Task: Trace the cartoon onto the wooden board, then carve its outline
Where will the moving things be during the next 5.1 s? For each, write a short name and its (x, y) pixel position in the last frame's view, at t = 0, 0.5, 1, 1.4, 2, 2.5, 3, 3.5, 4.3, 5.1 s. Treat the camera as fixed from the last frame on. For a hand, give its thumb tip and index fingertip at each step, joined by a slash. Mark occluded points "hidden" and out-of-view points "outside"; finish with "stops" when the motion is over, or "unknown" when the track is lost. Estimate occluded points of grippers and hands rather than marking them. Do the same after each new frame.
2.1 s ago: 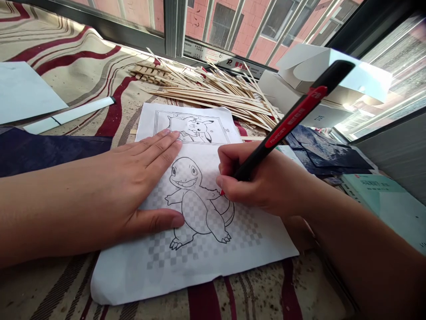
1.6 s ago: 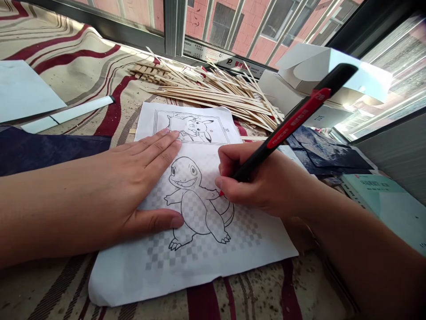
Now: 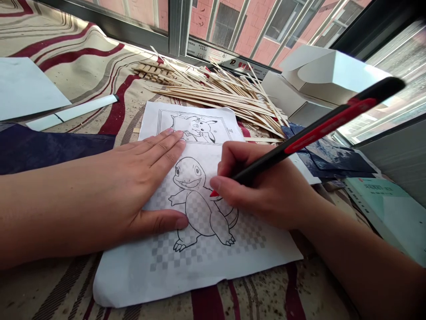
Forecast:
black and red pen: (303, 138) (294, 141) (300, 135) (302, 129) (300, 130) (297, 133) (319, 126) (319, 163) (319, 172) (317, 177)
left hand: (175, 219)/(182, 145) (170, 217)/(184, 144) (171, 218)/(184, 144) (168, 222)/(184, 144) (174, 219)/(184, 145) (171, 219)/(184, 145) (176, 220)/(186, 146) (177, 218)/(184, 145) (168, 218)/(185, 145) (165, 219)/(185, 145)
right hand: (209, 183)/(234, 187) (206, 189)/(228, 192) (214, 191)/(234, 192) (217, 190)/(236, 191) (212, 183)/(236, 183) (214, 186)/(235, 186) (221, 166)/(249, 172) (213, 194)/(233, 197) (217, 201)/(240, 206) (219, 206)/(242, 209)

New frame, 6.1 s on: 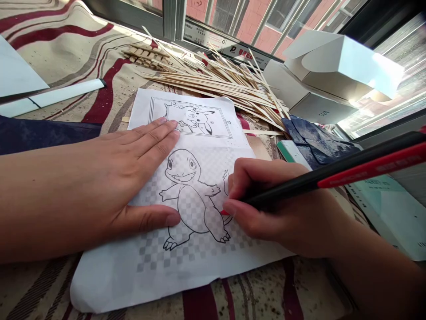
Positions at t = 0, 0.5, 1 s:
black and red pen: (328, 174) (332, 184) (331, 187)
right hand: (219, 212)/(245, 212) (222, 224)/(250, 223) (219, 230)/(252, 226)

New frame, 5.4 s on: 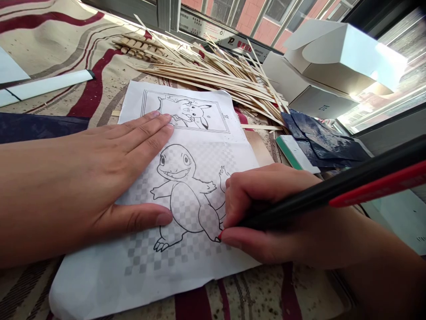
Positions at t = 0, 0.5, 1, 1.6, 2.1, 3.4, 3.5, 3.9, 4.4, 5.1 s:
black and red pen: (331, 189) (335, 189) (337, 189) (321, 169) (313, 165) (317, 184) (317, 184) (322, 194) (319, 190) (329, 162)
right hand: (218, 248)/(246, 240) (219, 241)/(253, 236) (219, 238)/(256, 233) (197, 204)/(226, 209) (195, 205)/(223, 206) (197, 237)/(224, 230) (198, 234)/(226, 230) (205, 243)/(239, 242) (201, 238)/(232, 236) (199, 195)/(228, 198)

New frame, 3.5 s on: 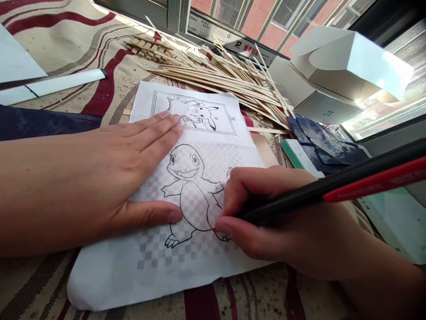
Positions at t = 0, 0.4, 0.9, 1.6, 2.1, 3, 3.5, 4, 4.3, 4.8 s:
black and red pen: (329, 188) (334, 197) (331, 193) (343, 167) (311, 114) (290, 133) (295, 129) (299, 127) (301, 128) (303, 135)
left hand: (155, 211)/(181, 133) (156, 213)/(182, 133) (160, 214)/(184, 132) (165, 208)/(181, 130) (180, 209)/(182, 132) (181, 211)/(184, 132) (177, 210)/(186, 132) (179, 211)/(188, 134) (181, 212)/(187, 134) (176, 205)/(182, 130)
right hand: (208, 232)/(236, 229) (214, 241)/(249, 242) (211, 236)/(242, 235) (210, 194)/(239, 198) (183, 176)/(211, 178) (170, 180)/(204, 182) (185, 171)/(212, 179) (191, 173)/(217, 180) (193, 176)/(221, 183) (203, 186)/(227, 192)

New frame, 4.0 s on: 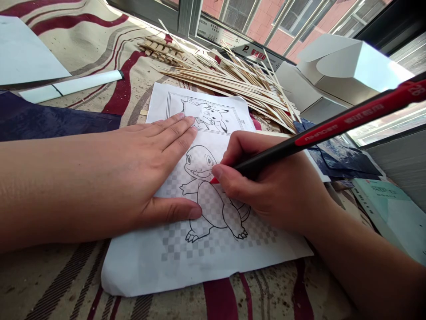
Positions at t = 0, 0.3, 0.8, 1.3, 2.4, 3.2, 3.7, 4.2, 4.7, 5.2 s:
black and red pen: (318, 132) (321, 133) (322, 140) (326, 147) (313, 138) (312, 145) (317, 149) (321, 155) (325, 164) (326, 162)
left hand: (196, 208)/(200, 134) (198, 209)/(199, 135) (192, 202)/(194, 131) (191, 210)/(199, 129) (197, 210)/(198, 133) (192, 210)/(198, 134) (179, 206)/(198, 131) (177, 206)/(198, 130) (184, 205)/(195, 131) (182, 210)/(196, 131)
right hand: (208, 172)/(233, 180) (210, 176)/(238, 183) (219, 185)/(245, 191) (223, 194)/(249, 200) (198, 172)/(224, 182) (192, 185)/(220, 193) (193, 197)/(220, 201) (195, 209)/(219, 211) (203, 229)/(236, 223) (219, 225)/(249, 228)

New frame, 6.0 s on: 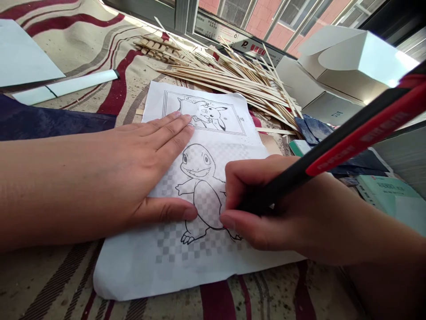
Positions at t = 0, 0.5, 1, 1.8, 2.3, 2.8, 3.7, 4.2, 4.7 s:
black and red pen: (324, 154) (332, 141) (325, 170) (317, 179) (314, 185) (311, 195) (310, 204) (320, 185) (276, 185)
left hand: (186, 210)/(193, 129) (189, 211)/(196, 132) (183, 209)/(194, 128) (188, 211)/(196, 131) (192, 208)/(194, 129) (196, 211)/(192, 133) (198, 207)/(196, 135) (193, 203)/(194, 129) (187, 197)/(187, 133)
right hand: (215, 222)/(244, 224) (195, 212)/(228, 207) (204, 223)/(230, 222) (198, 230)/(228, 227) (191, 239)/(225, 233) (183, 239)/(213, 240) (175, 260)/(210, 244) (174, 265)/(210, 244) (175, 262)/(211, 237)

